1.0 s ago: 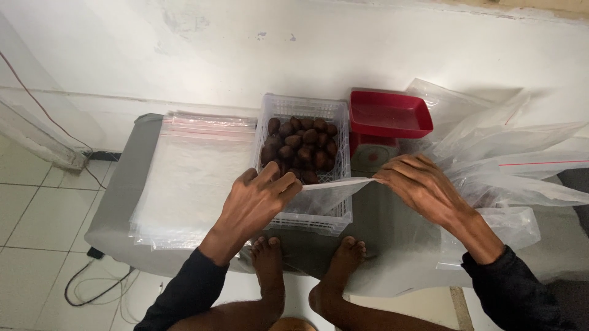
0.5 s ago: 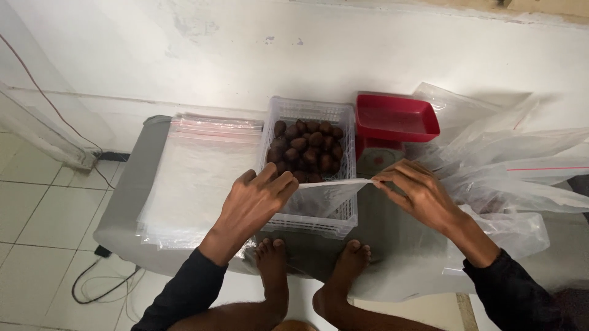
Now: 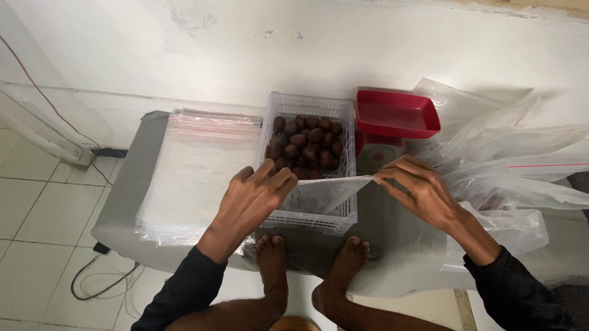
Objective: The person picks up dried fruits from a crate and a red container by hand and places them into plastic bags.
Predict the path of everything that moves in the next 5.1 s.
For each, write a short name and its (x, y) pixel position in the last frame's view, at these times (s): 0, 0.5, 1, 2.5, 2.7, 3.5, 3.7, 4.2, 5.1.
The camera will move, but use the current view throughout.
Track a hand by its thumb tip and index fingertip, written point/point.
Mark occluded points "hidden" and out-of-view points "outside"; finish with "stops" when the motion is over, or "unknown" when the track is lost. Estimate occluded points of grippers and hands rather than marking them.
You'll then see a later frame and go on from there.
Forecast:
clear zip bag with dried fruits: (322, 196) (321, 199) (306, 190) (442, 142) (467, 148) (470, 145) (451, 157) (433, 153) (413, 187)
left hand: (277, 180)/(284, 186) (282, 186)/(290, 187) (240, 180)/(252, 180) (393, 63)/(385, 65) (432, 81)/(420, 84) (445, 88)/(436, 90) (414, 102)/(413, 100) (403, 103)/(401, 105) (385, 166)/(387, 174)
right hand: (380, 180)/(376, 178) (370, 183)/(366, 179) (373, 173)/(373, 170) (570, 87)/(554, 84) outside/(582, 102) (582, 104)/(570, 106) (535, 126)/(526, 120) (502, 126)/(501, 122) (444, 187)/(444, 186)

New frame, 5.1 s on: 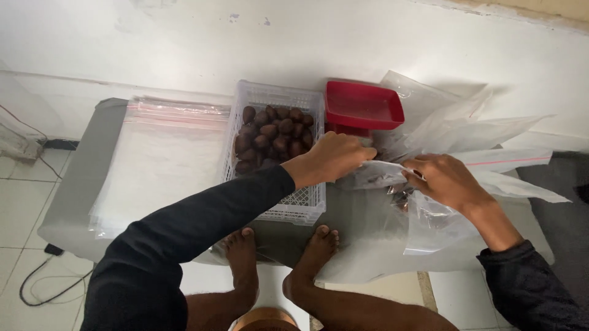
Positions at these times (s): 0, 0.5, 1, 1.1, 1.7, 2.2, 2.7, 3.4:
clear zip bag with dried fruits: (379, 175) (381, 184) (372, 214) (372, 216) (362, 212) (355, 201) (354, 206) (386, 168)
left hand: (353, 155)/(355, 162) (346, 185)/(358, 185) (344, 247)/(351, 234) (349, 253)/(352, 243) (332, 267)/(327, 254) (295, 244)/(278, 235) (291, 221)/(287, 214) (344, 179)/(359, 160)
right hand: (407, 175)/(408, 174) (402, 209)/(386, 196) (368, 199)/(370, 191) (360, 195)/(361, 182) (345, 198)/(351, 179) (342, 187)/(348, 170) (363, 256)/(369, 215) (422, 158)/(417, 150)

